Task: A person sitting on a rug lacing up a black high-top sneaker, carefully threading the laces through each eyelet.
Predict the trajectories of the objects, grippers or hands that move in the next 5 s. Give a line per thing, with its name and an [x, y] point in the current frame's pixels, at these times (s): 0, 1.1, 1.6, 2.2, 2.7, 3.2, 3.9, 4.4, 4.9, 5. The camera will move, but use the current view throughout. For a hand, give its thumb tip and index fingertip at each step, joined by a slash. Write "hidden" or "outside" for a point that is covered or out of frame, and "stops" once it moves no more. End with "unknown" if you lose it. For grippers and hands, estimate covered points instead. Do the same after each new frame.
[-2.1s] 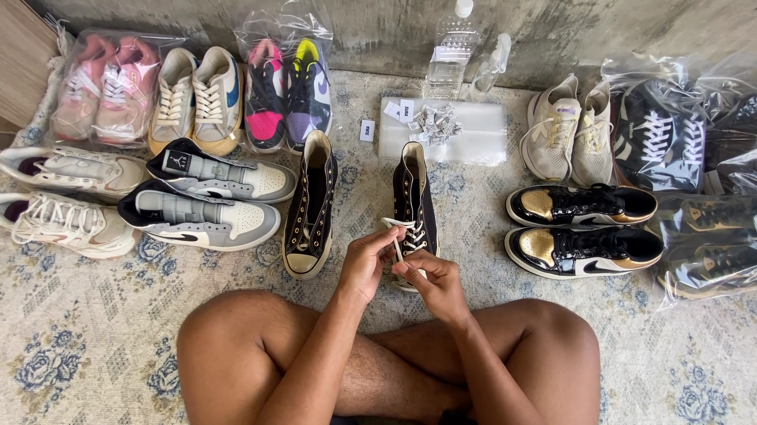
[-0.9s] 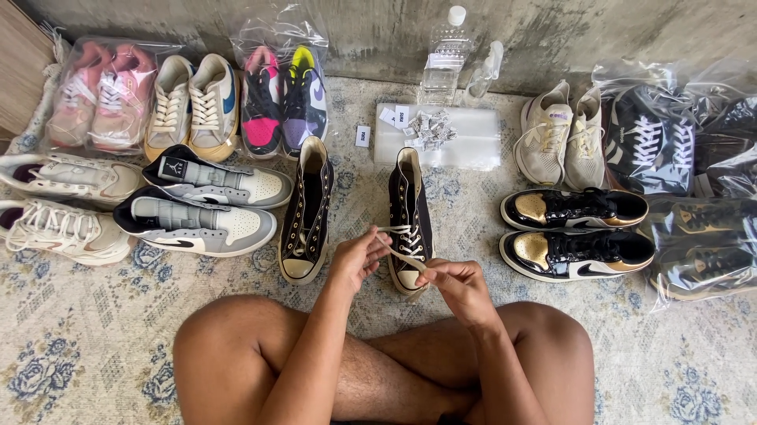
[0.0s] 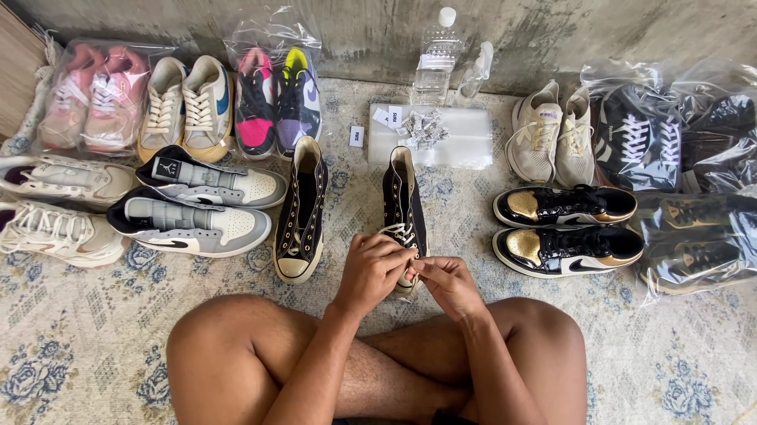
white shoelace: [403, 246] [384, 251] [382, 253] [386, 248] [414, 259] [423, 276] [404, 249] [404, 245] stops
left hand: [404, 258]/[415, 254] [348, 222]/[351, 213] [333, 221]/[337, 211] [343, 226]/[348, 214] [391, 284]/[390, 293] [412, 323]/[410, 321] [374, 236]/[383, 239] [396, 251]/[401, 277] [403, 257]/[400, 252] [397, 251]/[387, 234]
right hand: [417, 265]/[410, 271] [414, 289]/[412, 299] [419, 292]/[417, 303] [437, 286]/[435, 293] [466, 243]/[457, 246] [526, 228]/[519, 228] [435, 247]/[431, 251] [446, 252]/[443, 253] [455, 250]/[455, 245] [438, 252]/[448, 241]

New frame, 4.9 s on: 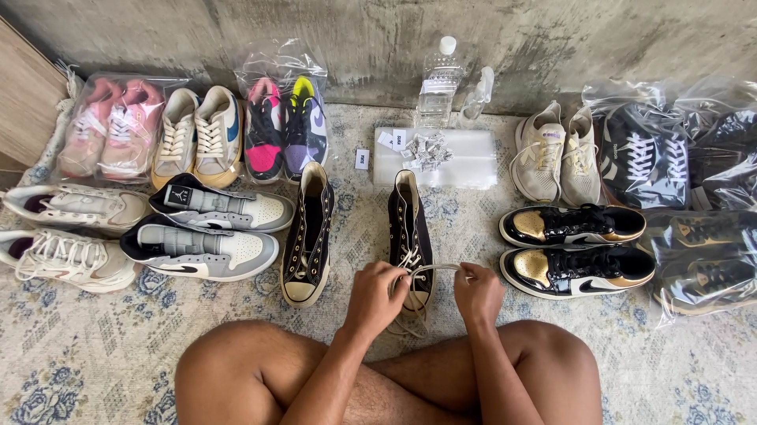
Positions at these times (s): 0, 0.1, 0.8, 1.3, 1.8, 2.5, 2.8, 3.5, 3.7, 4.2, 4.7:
white shoelace: [415, 272] [414, 271] [412, 273] [416, 261] [417, 228] stops
left hand: [409, 282]/[406, 276] [403, 275]/[393, 258] [410, 274]/[412, 274] [416, 281]/[407, 294] [400, 242]/[397, 250] [392, 248]/[395, 248] [403, 251]/[402, 247] [415, 253]/[406, 247] [416, 260]/[401, 250] [396, 243]/[394, 249] [407, 242]/[396, 233]
right hand: [461, 274]/[462, 269] [444, 276]/[454, 264] [427, 271]/[426, 271] [428, 258]/[432, 261] [425, 250]/[430, 241] [432, 247]/[429, 251] [432, 244]/[429, 249] [432, 243]/[431, 248] [433, 244]/[432, 247] [409, 252]/[404, 240] [410, 254]/[404, 239]

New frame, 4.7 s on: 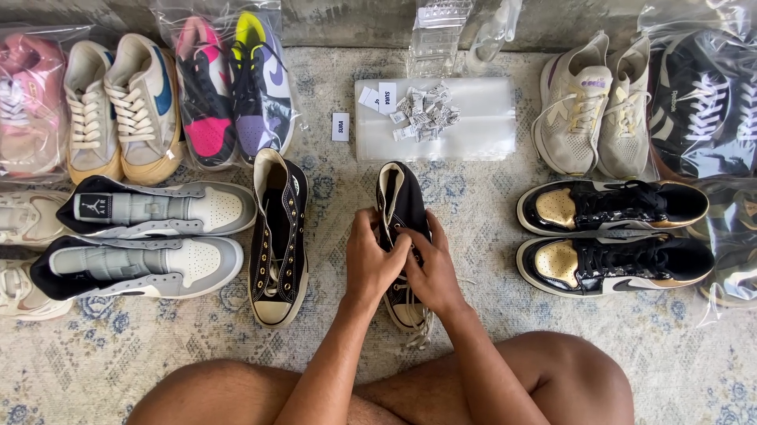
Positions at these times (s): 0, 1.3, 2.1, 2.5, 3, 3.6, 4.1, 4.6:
black high-top sneaker: [405, 243] [412, 246] [449, 231] [431, 237] [424, 228] [435, 227] [440, 224] [437, 218]
left hand: [402, 238]/[387, 222] [387, 225]/[388, 212] [475, 284]/[467, 235] [442, 247]/[429, 197] [457, 288]/[406, 193] [435, 265]/[426, 200] [417, 251]/[409, 268] [413, 242]/[404, 255]
right hand: [407, 248]/[398, 227] [412, 229]/[428, 196] [455, 201]/[438, 216] [447, 217]/[437, 219] [412, 293]/[445, 224] [454, 253]/[489, 207] [491, 240]/[462, 249] [445, 241]/[446, 237]

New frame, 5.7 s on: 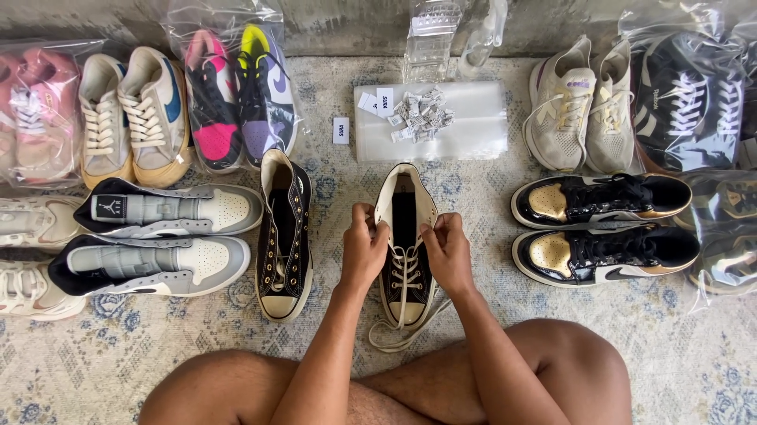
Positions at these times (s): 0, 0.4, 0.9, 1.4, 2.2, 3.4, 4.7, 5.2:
white shoelace: [406, 281] [406, 281] [410, 285] [412, 290] [424, 313] [405, 291] [406, 305] [405, 300]
left hand: [380, 222]/[378, 215] [393, 230]/[381, 235] [401, 282]/[398, 280] [417, 302]/[416, 300] [425, 341]/[419, 348] [407, 289]/[399, 291] [404, 277]/[413, 290] [402, 277]/[413, 283]
right hand: [426, 226]/[433, 229] [422, 239]/[437, 234] [427, 260]/[422, 271] [417, 278]/[413, 281] [416, 278]/[410, 286] [414, 280]/[414, 275] [408, 302]/[399, 296] [407, 303]/[406, 296]

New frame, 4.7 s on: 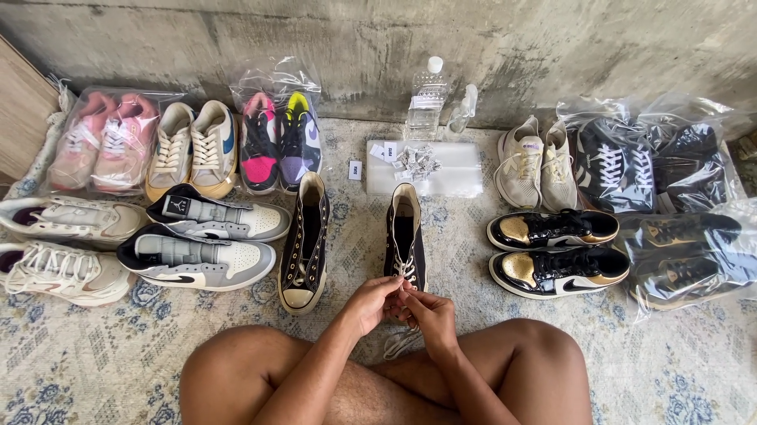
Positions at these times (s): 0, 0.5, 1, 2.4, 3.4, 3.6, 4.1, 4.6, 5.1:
left hand: [401, 279]/[409, 289] [400, 278]/[408, 285] [404, 288]/[406, 282] [407, 269]/[406, 277] [414, 305]/[419, 310] [414, 307]/[417, 304] [417, 300]/[415, 291] [414, 293]/[412, 293] [409, 294]/[410, 297]
right hand: [405, 295]/[398, 293] [404, 300]/[403, 296] [401, 300]/[402, 298] [420, 281]/[410, 278] [416, 279]/[410, 277] [418, 280]/[414, 278] [416, 281]/[412, 278] [418, 276]/[413, 276] [427, 274]/[419, 273]

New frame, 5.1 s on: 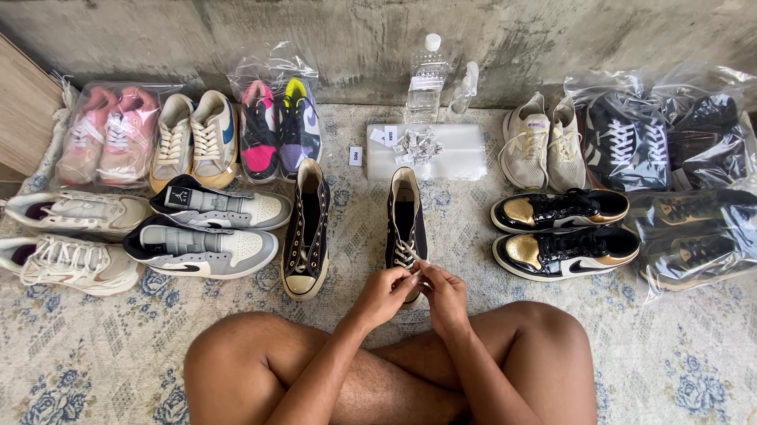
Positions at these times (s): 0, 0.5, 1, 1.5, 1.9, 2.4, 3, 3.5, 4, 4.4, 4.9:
white shoelace: [410, 262] [417, 267] [415, 266] [399, 256] [384, 254] [375, 257] [405, 263] [405, 253] stops
left hand: [409, 276]/[410, 280] [404, 283]/[406, 297] [386, 275]/[386, 291] [346, 252]/[349, 268] [278, 237]/[282, 256] [253, 230]/[250, 259] [334, 256]/[332, 235] [415, 272]/[410, 266] [411, 271]/[415, 273] [411, 273]/[412, 266] [415, 277]/[414, 273]
right hand: [427, 256]/[419, 256] [442, 257]/[434, 255] [448, 257]/[440, 256] [449, 260]/[444, 258] [444, 263]/[440, 266] [441, 268]/[438, 272] [443, 253]/[436, 253] [418, 256]/[409, 259] stops

